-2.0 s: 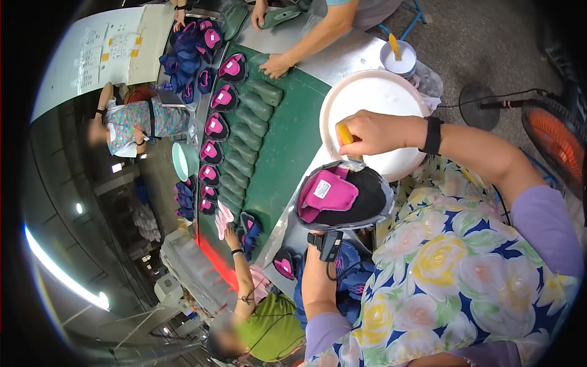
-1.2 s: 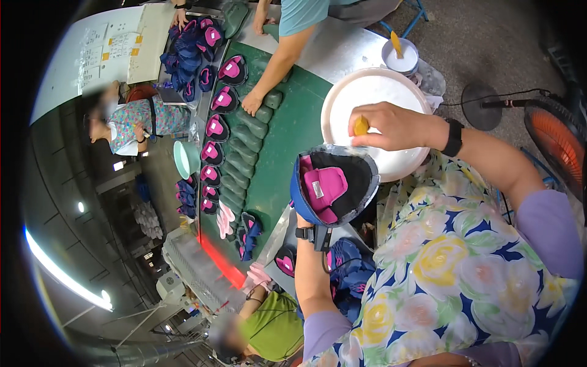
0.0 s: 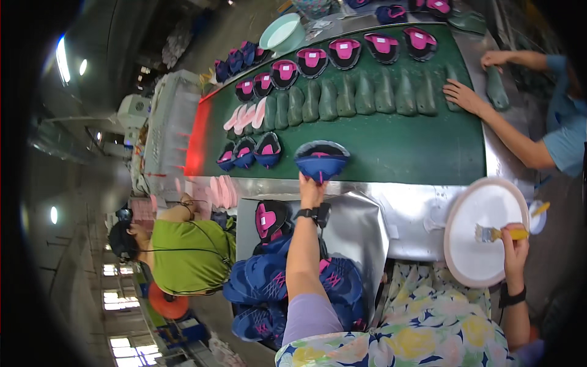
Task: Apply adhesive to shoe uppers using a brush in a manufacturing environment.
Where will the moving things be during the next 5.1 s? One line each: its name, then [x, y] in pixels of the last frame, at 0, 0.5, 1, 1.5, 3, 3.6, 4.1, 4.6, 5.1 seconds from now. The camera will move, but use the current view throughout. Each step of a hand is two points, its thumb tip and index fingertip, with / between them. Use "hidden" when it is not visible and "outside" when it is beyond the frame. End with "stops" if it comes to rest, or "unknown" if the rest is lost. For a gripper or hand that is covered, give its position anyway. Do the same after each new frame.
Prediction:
yellow-handled glue brush: [501, 234] [500, 215] [506, 238] [494, 245] [511, 228] [517, 248] [499, 241] [497, 226] [519, 242]
navy and pink shoe upper: [321, 161] [289, 151] stops
navy and pink shoe upper: [271, 220] [279, 213] [274, 217] [359, 233] [464, 214] [457, 244] [456, 259] [457, 250] [467, 255]
left hand: [315, 171]/[308, 161] [295, 219]/[281, 215] [278, 212]/[277, 208] [337, 223]/[337, 210] [420, 206]/[422, 184] [427, 212]/[434, 208] [432, 228]/[439, 218] [429, 224]/[435, 207] [439, 221]/[443, 197]
right hand: [505, 233]/[507, 231] [504, 213]/[504, 211] [511, 235]/[511, 233] [497, 242]/[497, 239] [514, 224]/[510, 230] [510, 254]/[515, 246] [493, 250]/[495, 243] [493, 231]/[498, 226] [515, 245]/[517, 241]

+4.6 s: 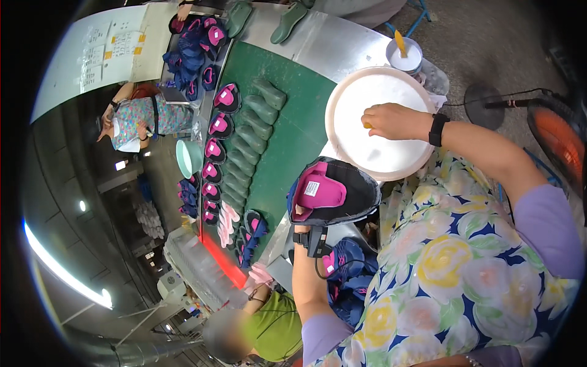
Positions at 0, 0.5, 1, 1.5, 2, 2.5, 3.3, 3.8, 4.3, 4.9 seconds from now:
yellow-handled glue brush: [368, 124] [363, 130] [366, 147] [365, 136] [361, 130] [367, 140] [398, 128] [363, 161] [339, 128] [354, 135]
navy and pink shoe upper: [334, 192] [341, 187] [310, 177] [286, 190] [251, 228] stops
navy and pink shoe upper: [296, 263] [296, 263] [296, 263] [296, 263] [296, 263] [292, 260] [320, 227] [290, 235] [329, 197] [304, 169]
left hand: [316, 191]/[323, 170] [309, 188]/[313, 163] [310, 180]/[287, 159] [292, 202]/[275, 199] [275, 240]/[265, 245] [305, 256]/[304, 258] [335, 242]/[329, 227] [291, 240]/[280, 232] [301, 198]/[292, 184] [296, 181]/[268, 176]
right hand: [369, 132]/[370, 123] [355, 141]/[360, 132] [361, 155]/[363, 147] [366, 135]/[365, 132] [359, 128]/[359, 127] [365, 134]/[363, 132] [395, 123]/[396, 120] [366, 166]/[365, 159] [338, 136]/[339, 128] [344, 137]/[356, 135]

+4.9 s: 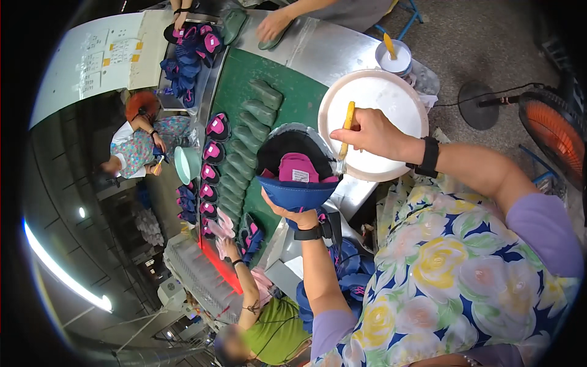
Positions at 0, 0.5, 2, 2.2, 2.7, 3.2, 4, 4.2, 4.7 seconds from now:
yellow-handled glue brush: [346, 135] [341, 141] [354, 124] [339, 123] [351, 168] [364, 121] [373, 110] [364, 130] [351, 116]
navy and pink shoe upper: [298, 169] hidden hidden hidden hidden [274, 199] [249, 224] stops
navy and pink shoe upper: [319, 213] [319, 213] [319, 213] [319, 213] [319, 213] [319, 213] [315, 216] [307, 219] [319, 193]
right hand: [336, 137]/[348, 135] [340, 155]/[340, 142] [349, 136]/[350, 128] [342, 136]/[342, 126] [351, 172]/[350, 161] [368, 116]/[365, 112] [369, 107]/[371, 105] [361, 133]/[363, 128] [348, 127]/[352, 120]

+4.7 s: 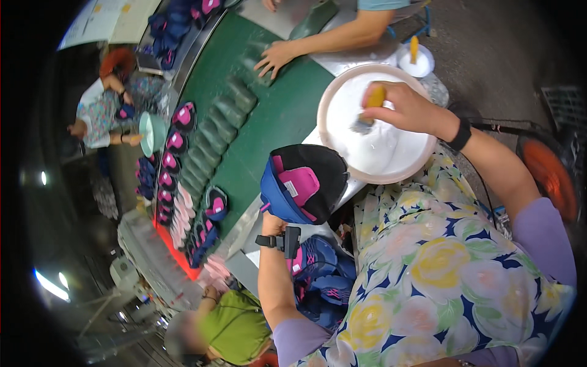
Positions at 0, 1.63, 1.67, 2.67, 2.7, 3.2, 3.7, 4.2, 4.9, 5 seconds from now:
yellow-handled glue brush: [371, 107] [362, 156] [361, 149] [377, 171] [378, 170] [367, 145] [363, 128] [379, 134] [364, 186] [377, 163]
navy and pink shoe upper: [304, 183] [341, 187] [343, 187] [348, 183] [348, 182] [346, 179] [330, 180] [325, 179] [287, 165] [285, 168]
left hand: [276, 194]/[259, 176] [334, 176]/[349, 162] [334, 176]/[350, 162] [346, 167]/[367, 167] [345, 168]/[365, 168] [332, 174]/[346, 171] [291, 169]/[302, 159] [279, 173]/[283, 160] [265, 172]/[247, 156] [269, 176]/[244, 161]
right hand: [366, 118]/[370, 111] [361, 168]/[362, 158] [362, 163]/[362, 153] [378, 179]/[373, 168] [378, 177]/[373, 167] [366, 159]/[370, 150] [358, 141]/[361, 131] [377, 149]/[382, 140] [366, 187]/[371, 179] [371, 176]/[375, 167]

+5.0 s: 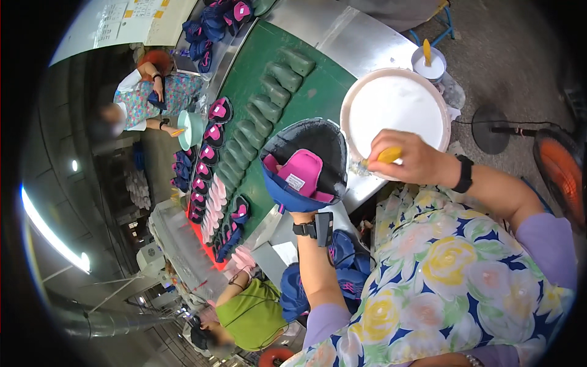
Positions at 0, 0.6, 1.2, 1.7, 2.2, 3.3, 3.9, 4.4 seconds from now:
yellow-handled glue brush: [378, 160] [377, 157] [353, 186] [344, 122] [372, 103] [398, 130] [378, 116] [379, 117]
navy and pink shoe upper: [305, 165] [297, 166] [306, 170] [295, 172] [238, 208] stops
navy and pink shoe upper: hidden hidden hidden [307, 248] [307, 248] [328, 189] [317, 181] [332, 147]
left hand: [290, 172]/[269, 158] [289, 176]/[272, 163] [291, 177]/[273, 163] [286, 189]/[285, 180] [258, 223]/[254, 225] [329, 214]/[330, 190] [294, 186]/[296, 170] [313, 158]/[302, 145]
right hand: [373, 171]/[376, 163] [367, 162]/[373, 155] [350, 194]/[351, 182] [344, 122]/[344, 119] [368, 92]/[371, 94] [395, 134]/[398, 126] [375, 125]/[380, 117] [369, 115]/[383, 115]

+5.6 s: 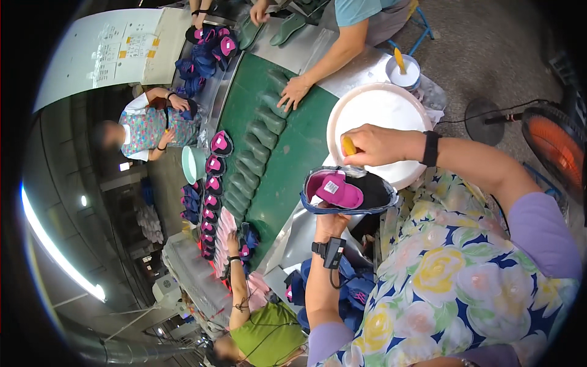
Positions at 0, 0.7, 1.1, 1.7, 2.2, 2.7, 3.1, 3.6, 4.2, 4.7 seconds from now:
yellow-handled glue brush: [350, 151] [361, 157] [364, 151] [362, 143] [368, 125] [374, 146] [385, 146] [370, 145] [352, 127] [351, 156]
navy and pink shoe upper: [349, 191] [333, 198] [321, 198] [278, 212] [245, 239] stops
navy and pink shoe upper: hidden hidden hidden [343, 260] [343, 260] [338, 253] [327, 228] [310, 226] [317, 177] [303, 179]
left hand: [326, 189]/[339, 182] [308, 202]/[313, 188] [301, 202]/[296, 186] [286, 223]/[279, 219] [268, 244]/[263, 246] [345, 256]/[335, 244] [335, 236]/[326, 230] [285, 232]/[287, 221] [309, 188]/[298, 176] [295, 188]/[278, 181]
right hand: [347, 164]/[351, 156] [360, 170]/[360, 160] [361, 162]/[363, 154] [364, 140]/[363, 137] [365, 121]/[365, 119] [373, 141]/[373, 138] [381, 151]/[383, 143] [369, 152]/[369, 145] [343, 137]/[356, 130] [342, 157]/[357, 153]

